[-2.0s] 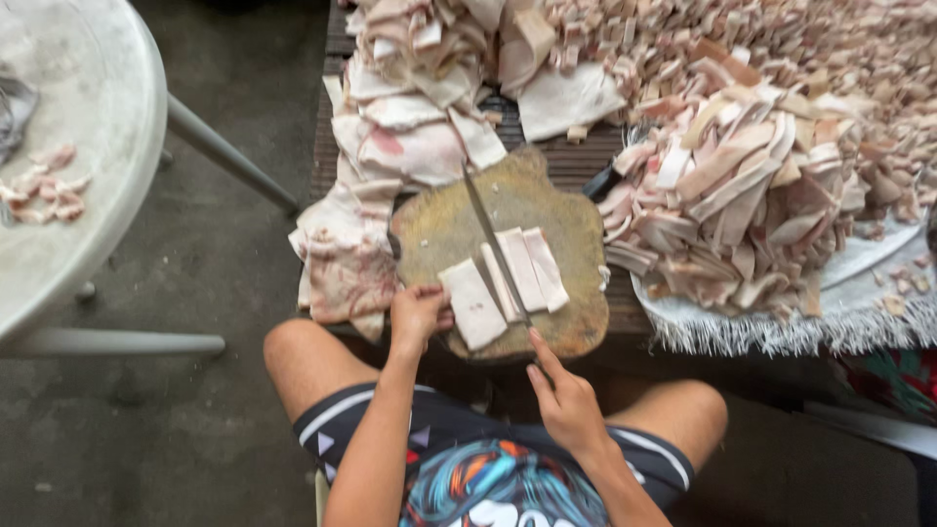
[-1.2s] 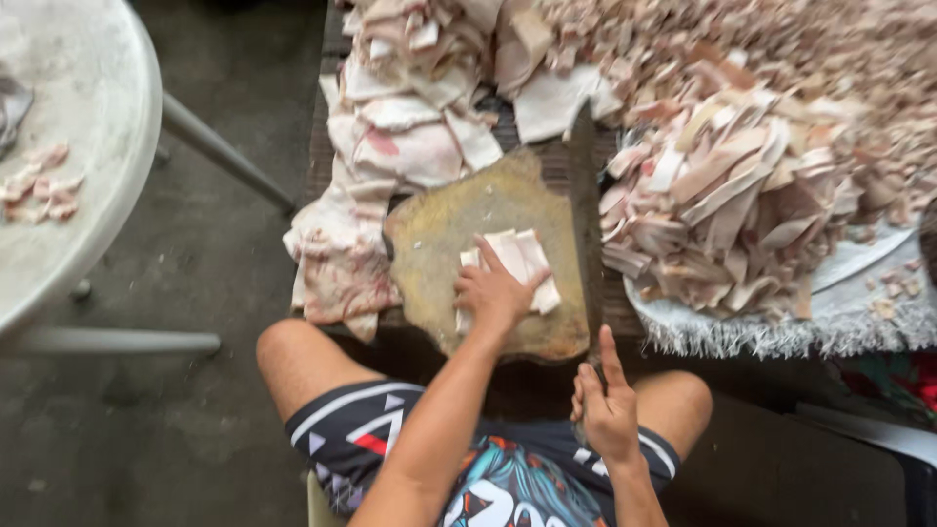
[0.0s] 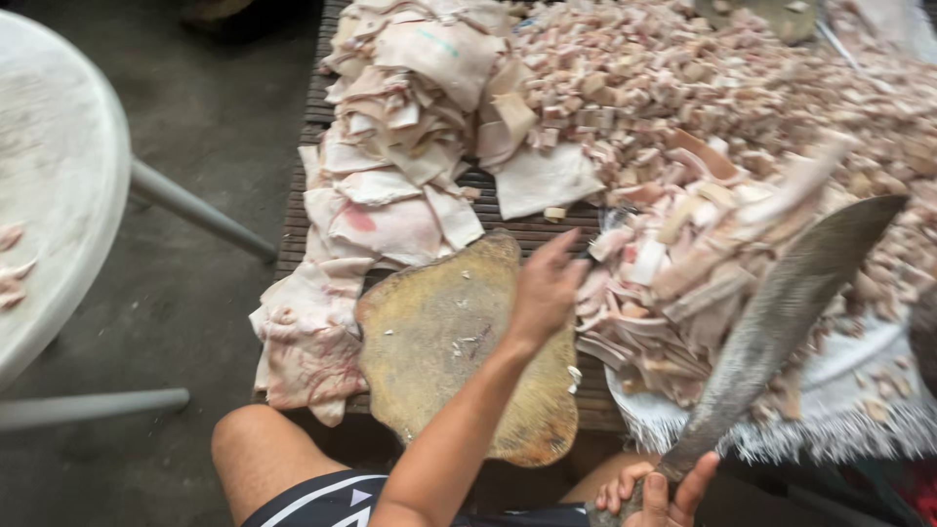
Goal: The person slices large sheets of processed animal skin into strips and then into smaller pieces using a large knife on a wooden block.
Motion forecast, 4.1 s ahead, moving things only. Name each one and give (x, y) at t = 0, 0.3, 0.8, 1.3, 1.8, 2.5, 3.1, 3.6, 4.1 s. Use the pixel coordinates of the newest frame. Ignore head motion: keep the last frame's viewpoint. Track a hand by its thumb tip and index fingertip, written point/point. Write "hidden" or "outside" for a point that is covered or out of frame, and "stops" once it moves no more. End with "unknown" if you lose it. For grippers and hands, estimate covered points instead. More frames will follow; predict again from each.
large machete knife: (776, 315) (556, 300) (536, 326) (519, 311) (525, 300) (525, 338) (519, 375) (509, 378) (672, 366)
skin sheet with pink stain: (387, 230) (387, 230) (418, 224) (401, 215) (413, 212) (470, 369) (482, 404) (479, 397) (475, 390)
left hand: (581, 266)/(571, 234) (393, 236)/(369, 225) (401, 209)/(386, 209) (397, 209)/(393, 209) (436, 241)/(434, 244) (432, 361)/(408, 324) (434, 390)/(435, 371) (426, 390)/(426, 373) (424, 383)/(425, 369)
right hand: (656, 486)/(708, 463) (550, 431)/(571, 395) (540, 433)/(558, 399) (530, 417)/(546, 381) (530, 413)/(548, 373) (533, 451)/(547, 407) (534, 517)/(546, 470) (529, 519)/(537, 477) outside

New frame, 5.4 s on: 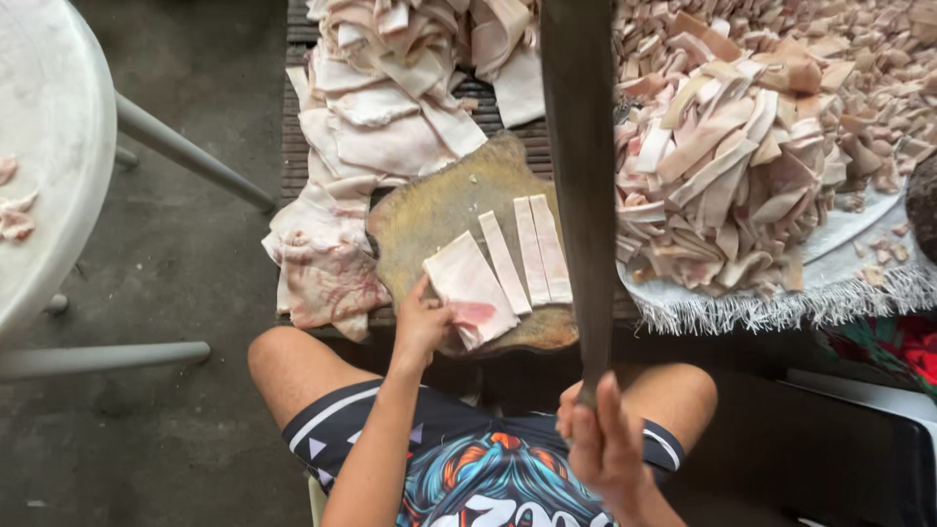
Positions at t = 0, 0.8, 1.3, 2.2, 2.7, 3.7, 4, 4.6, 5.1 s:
large machete knife: (583, 176) (460, 268) (476, 256) (462, 273) (437, 268) (509, 204) (554, 185) (592, 230) (574, 244)
skin sheet with pink stain: (495, 275) (503, 266) (505, 260) (490, 250) (502, 235) (502, 235) (502, 235) (513, 219) (509, 237)
thin skin trimming: hidden hidden hidden hidden (431, 255) (2, 159) (2, 159) hidden hidden
left hand: (452, 309)/(429, 274) (449, 317)/(438, 285) (467, 308)/(459, 290) (450, 285)/(448, 293) (443, 290)/(440, 294) (183, 230)/(155, 219) (430, 231)/(419, 227) (558, 235)/(493, 190) (494, 257)/(471, 204)
right hand: (580, 410)/(610, 378) (512, 374)/(513, 335) (515, 349)/(514, 312) (520, 393)/(518, 351) (496, 385)/(492, 343) (541, 327)/(549, 285) (557, 313)/(577, 272) (583, 337)/(609, 303) (574, 361)/(599, 320)

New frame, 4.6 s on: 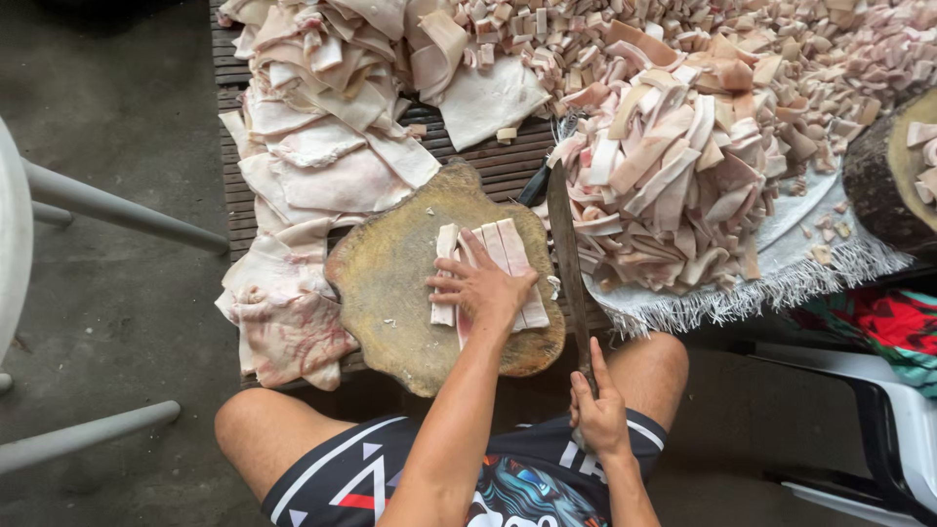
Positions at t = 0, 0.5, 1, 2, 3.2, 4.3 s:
large machete knife: (568, 263) (552, 281) (778, 269) (534, 270) (564, 266) (501, 282)
skin sheet with pink stain: (488, 275) (486, 295) (778, 127) hidden hidden hidden
tapered skin sheet: (337, 187) (337, 187) (337, 187) (366, 186) (451, 288) (458, 312)
left hand: (534, 273)/(461, 232) (470, 302)/(440, 250) (691, 165)/(652, 129) (339, 177)/(307, 192) (432, 379)/(437, 352) (402, 302)/(401, 287)
right hand: (572, 377)/(594, 337) (566, 405)/(586, 357) (674, 419)/(717, 382) (543, 365)/(560, 331) (549, 381)/(554, 355) (557, 424)/(558, 385)

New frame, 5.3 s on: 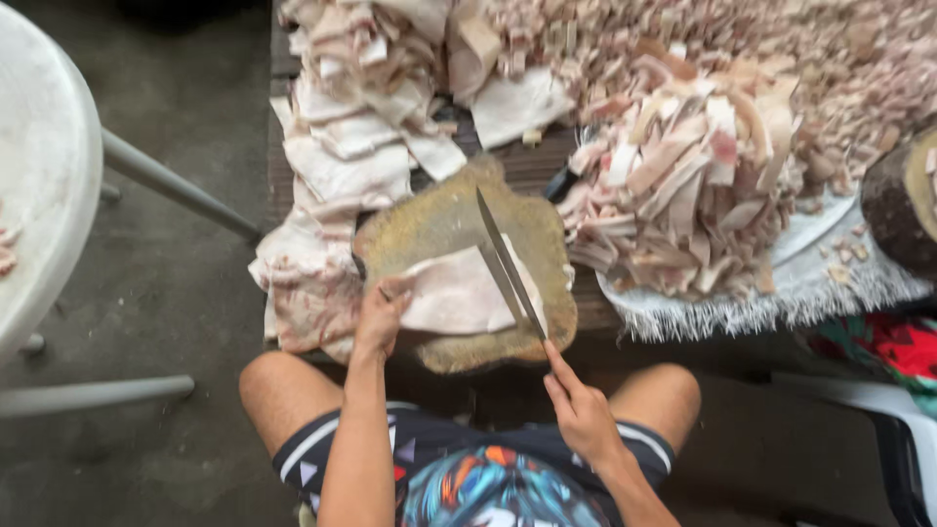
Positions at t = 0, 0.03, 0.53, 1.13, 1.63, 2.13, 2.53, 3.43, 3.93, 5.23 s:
large machete knife: (508, 263) (513, 262) (494, 283) (469, 277) (509, 187) (460, 237) (431, 282) (558, 251) (532, 265) (494, 227)
tapered skin sheet: (461, 291) (463, 299) (477, 303) (483, 293) (472, 293) (493, 288) (496, 286) (472, 281) (435, 280) hidden
left hand: (413, 293)/(413, 278) (414, 291)/(414, 276) (423, 302)/(421, 287) (428, 310)/(423, 289) (432, 310)/(423, 300) (420, 314)/(423, 310) (416, 314)/(417, 307) (515, 285)/(466, 236) (434, 285)/(411, 248) (362, 199)/(343, 198)
right hand: (552, 388)/(555, 346) (554, 390)/(558, 347) (529, 383)/(533, 353) (509, 388)/(508, 348) (540, 410)/(565, 378) (523, 385)/(522, 341) (483, 392)/(478, 352) (567, 378)/(582, 338) (552, 390)/(562, 350) (517, 327)/(525, 295)

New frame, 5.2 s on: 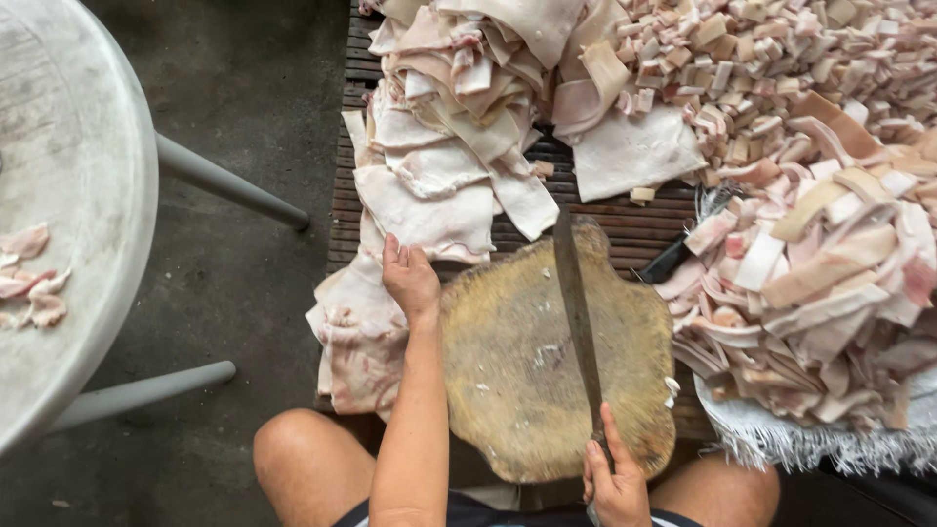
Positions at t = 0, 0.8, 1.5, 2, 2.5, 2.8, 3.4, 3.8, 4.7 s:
large machete knife: (575, 307) (576, 317) (576, 298) (631, 353) (639, 385) (659, 411) (600, 440) (740, 433) (620, 455)
broad pale skin sheet: (426, 217) (433, 223) (427, 209) (539, 393) (551, 434) (609, 526) (540, 466) (531, 462) (540, 476)
left hand: (416, 247)/(392, 238) (409, 211)/(378, 220) (414, 199)/(410, 203) (509, 424)/(530, 414) (583, 454)/(604, 421) (533, 451)/(530, 423) (479, 446)/(469, 418) (470, 444)/(462, 417) (481, 437)/(471, 409)
right hand: (590, 452)/(605, 408) (583, 444)/(600, 410) (583, 434)/(600, 391) (630, 487)/(647, 444) (621, 518)/(647, 474) outside/(664, 496) outside outside outside

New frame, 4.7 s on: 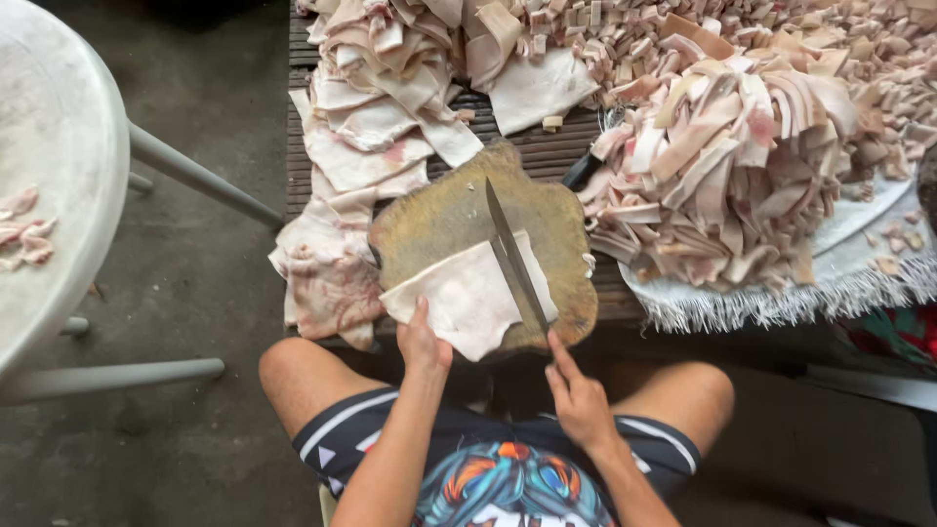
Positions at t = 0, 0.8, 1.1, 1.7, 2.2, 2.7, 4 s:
large machete knife: (514, 256) (473, 246) (499, 207) (479, 162) (458, 250) (460, 243) (487, 181)
broad pale skin sheet: (463, 299) (451, 284) (438, 280) (444, 272) (439, 275) (458, 274) (478, 279)
left hand: (417, 290)/(410, 276) (418, 284)/(418, 274) (412, 276)/(409, 264) (415, 279)/(409, 265) (413, 277)/(406, 261) (437, 282)/(428, 269) (451, 313)/(430, 306)
right hand: (543, 360)/(547, 320) (523, 356)/(523, 318) (538, 355)/(547, 311) (551, 377)/(562, 327) (518, 367)/(514, 329) (513, 369)/(516, 327) (566, 378)/(573, 330)

